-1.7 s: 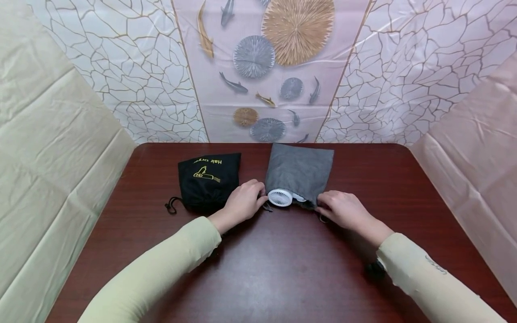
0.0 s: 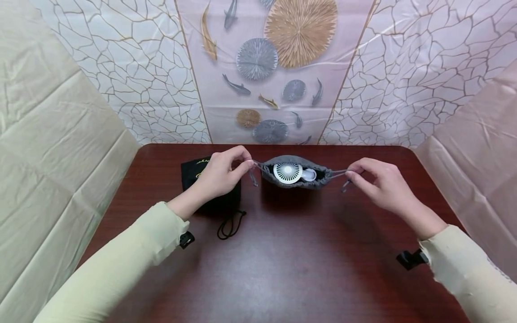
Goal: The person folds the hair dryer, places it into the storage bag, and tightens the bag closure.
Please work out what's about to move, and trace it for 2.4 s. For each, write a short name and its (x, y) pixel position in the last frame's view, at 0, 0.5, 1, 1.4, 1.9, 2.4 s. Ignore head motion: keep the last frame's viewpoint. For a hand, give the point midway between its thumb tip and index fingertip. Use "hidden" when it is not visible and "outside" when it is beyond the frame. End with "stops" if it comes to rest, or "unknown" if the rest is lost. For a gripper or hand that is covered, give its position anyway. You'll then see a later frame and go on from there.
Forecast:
gray drawstring storage bag: (296, 173) (293, 171) (291, 173) (292, 178) (294, 184) (294, 186)
left hand: (256, 163) (243, 160) (229, 165) (220, 170) (219, 184) (240, 186)
right hand: (352, 174) (357, 172) (370, 183) (375, 193) (376, 196) (366, 184)

